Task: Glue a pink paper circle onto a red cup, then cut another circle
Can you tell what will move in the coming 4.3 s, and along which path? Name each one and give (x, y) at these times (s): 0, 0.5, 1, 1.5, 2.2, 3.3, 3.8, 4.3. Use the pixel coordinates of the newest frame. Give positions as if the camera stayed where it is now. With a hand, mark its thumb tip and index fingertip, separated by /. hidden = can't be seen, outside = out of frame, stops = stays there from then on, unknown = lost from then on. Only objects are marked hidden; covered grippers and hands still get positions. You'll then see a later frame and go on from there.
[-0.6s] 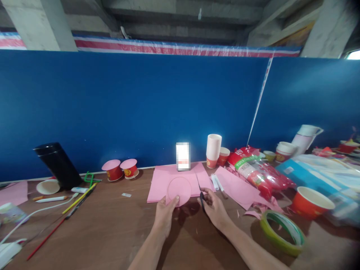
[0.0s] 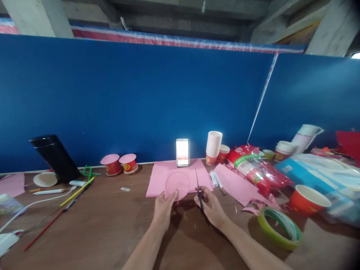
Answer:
right hand: (196, 197)/(195, 190) (194, 199)/(191, 193) (193, 201)/(190, 195) (193, 202)/(190, 198) (192, 202)/(191, 200) (193, 202)/(190, 198) (193, 201)/(190, 195) (193, 201)/(190, 195)

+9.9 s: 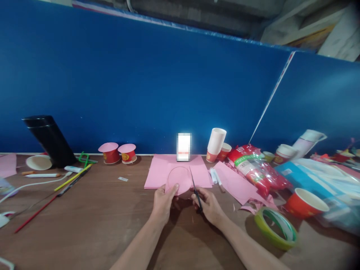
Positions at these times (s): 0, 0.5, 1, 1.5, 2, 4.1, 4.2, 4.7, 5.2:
left hand: (178, 185)/(178, 186) (184, 189)/(184, 182) (184, 188)/(185, 190) stops

